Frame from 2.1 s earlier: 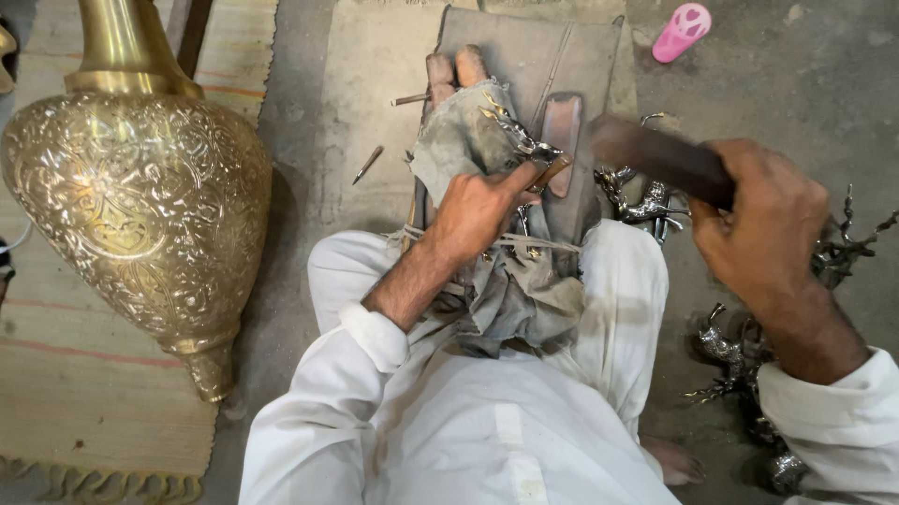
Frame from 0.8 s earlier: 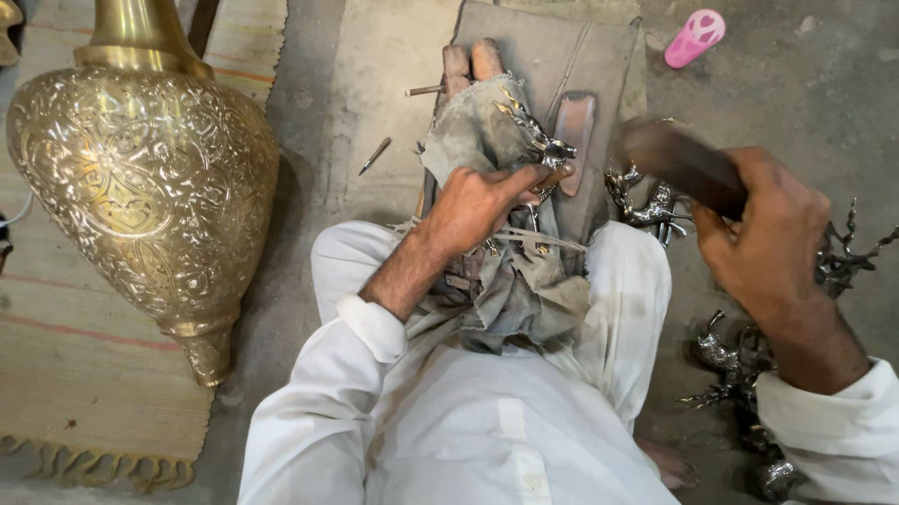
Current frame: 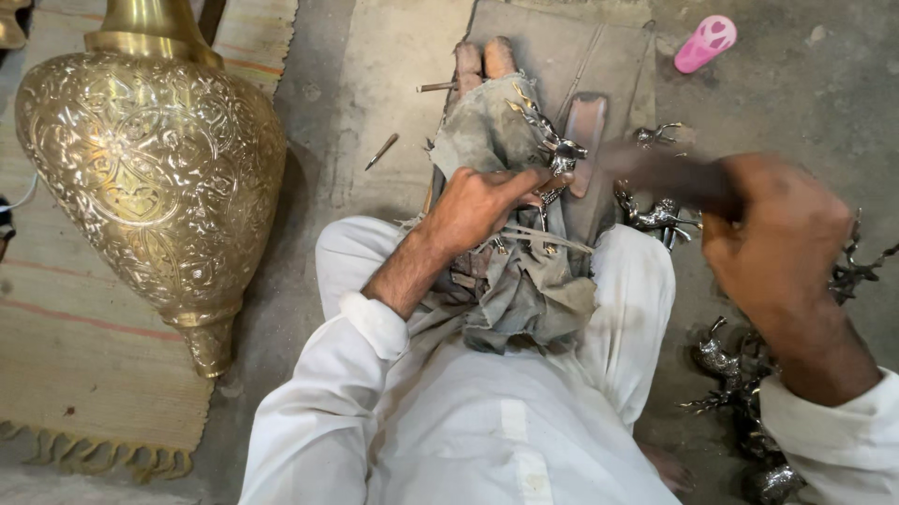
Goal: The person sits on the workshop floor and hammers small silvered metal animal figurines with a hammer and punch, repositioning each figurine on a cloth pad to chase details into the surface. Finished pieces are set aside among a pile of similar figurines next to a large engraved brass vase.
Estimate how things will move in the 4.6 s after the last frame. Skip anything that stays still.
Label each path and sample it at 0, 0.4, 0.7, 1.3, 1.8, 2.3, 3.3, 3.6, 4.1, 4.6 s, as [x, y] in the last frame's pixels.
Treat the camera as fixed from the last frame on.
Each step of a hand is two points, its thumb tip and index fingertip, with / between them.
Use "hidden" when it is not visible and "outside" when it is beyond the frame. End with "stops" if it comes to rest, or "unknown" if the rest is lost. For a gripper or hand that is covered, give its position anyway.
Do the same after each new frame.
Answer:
dark wooden mallet stick: [702, 182] [720, 193] [720, 170] [719, 183] [687, 186] hidden hidden hidden hidden hidden
small chasing punch: [551, 182] [548, 181] [541, 182] [544, 168] [431, 145] [466, 231] [455, 219] [459, 218] [488, 257] [438, 229]
silvered deer figurine: [537, 194] [537, 194] [537, 194] [537, 194] [537, 194] [537, 194] [543, 200] [545, 201] [562, 207] [582, 199]
grey holding cord: [542, 238] [542, 238] [542, 238] [542, 238] [542, 238] [535, 236] [530, 232] [529, 232] [522, 241] [515, 238]
left hand: [520, 195]/[541, 173] [511, 198]/[534, 178] [515, 199]/[532, 178] [519, 192]/[524, 166] [440, 179]/[437, 161] [489, 249]/[470, 226] [468, 224]/[450, 227] [472, 223]/[456, 223] [502, 265]/[496, 253] [457, 243]/[448, 215]
right hand: [714, 206]/[721, 176] [707, 202]/[715, 181] [707, 187]/[736, 165] [709, 203]/[711, 170] [663, 218]/[692, 202] [668, 284]/[674, 268] [608, 162]/[605, 145] [619, 169]/[616, 153] [628, 184]/[624, 176] [638, 201]/[648, 170]

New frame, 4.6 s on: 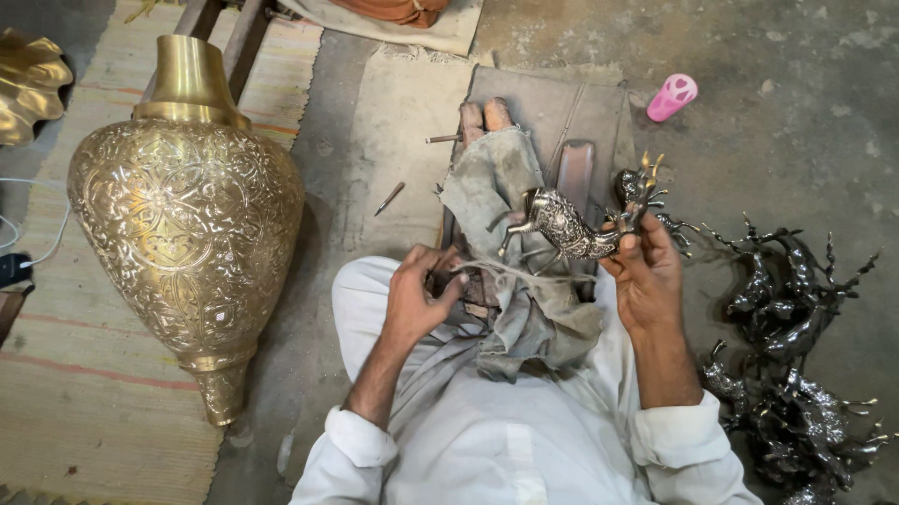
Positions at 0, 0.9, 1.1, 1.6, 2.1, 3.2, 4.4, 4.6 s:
small chasing punch: [444, 267] [463, 292] [466, 289] [415, 317] [408, 308] [376, 344] [486, 284] [459, 267]
silvered deer figurine: [576, 231] [525, 291] [549, 284] [828, 409] stops
silvered deer figurine: [673, 231] [673, 231] [673, 231] [673, 231] [673, 231] [673, 231] [567, 230] [521, 241]
grey holding cord: [517, 272] [454, 266] [469, 274] [514, 297] [524, 297] [536, 280] [536, 280] [526, 283]
left hand: [463, 278]/[453, 253] [484, 300]/[489, 280] [473, 304]/[487, 284] [440, 325]/[445, 313] [432, 323]/[435, 310] [400, 347]/[400, 339] [495, 319]/[474, 258] [471, 304]/[461, 254]
right hand: [626, 233]/[632, 206] [570, 336]/[568, 341] [578, 329]/[596, 330] [839, 437]/[837, 433] [845, 482]/[837, 492] [579, 228]/[583, 204] [642, 237]/[637, 226] [584, 248]/[576, 237]

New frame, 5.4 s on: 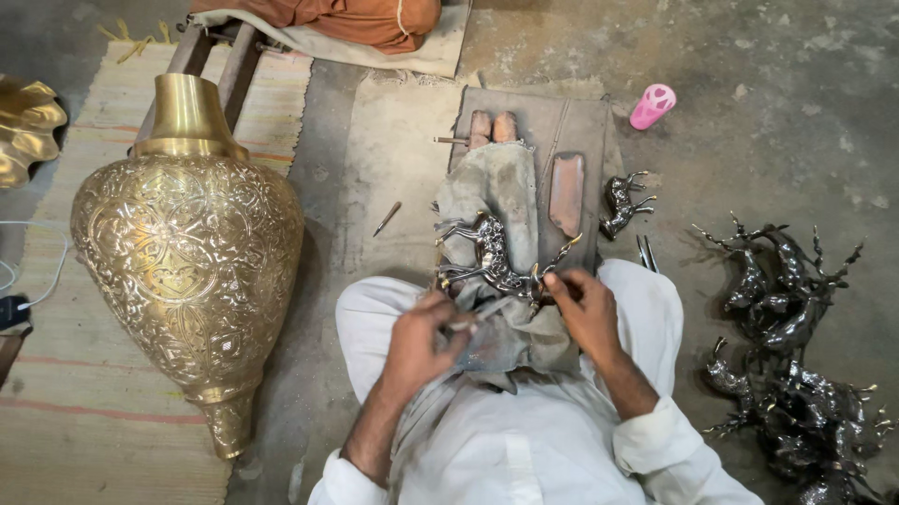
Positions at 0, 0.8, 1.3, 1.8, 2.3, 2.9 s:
small chasing punch: [458, 324] [516, 312] [493, 317] [413, 269] [442, 245] [396, 234]
grey holding cord: [492, 307] [549, 276] [536, 298] [497, 294] [505, 291] [504, 280]
left hand: [468, 332]/[468, 316] [509, 314]/[516, 296] [491, 325]/[494, 316] [439, 257]/[427, 270] [472, 235]/[462, 221] [434, 246]/[415, 218]
right hand: [543, 273]/[549, 279] [550, 199]/[541, 210] [550, 209]/[549, 228] [542, 252]/[553, 254] [547, 254]/[562, 255] [550, 266]/[561, 238]

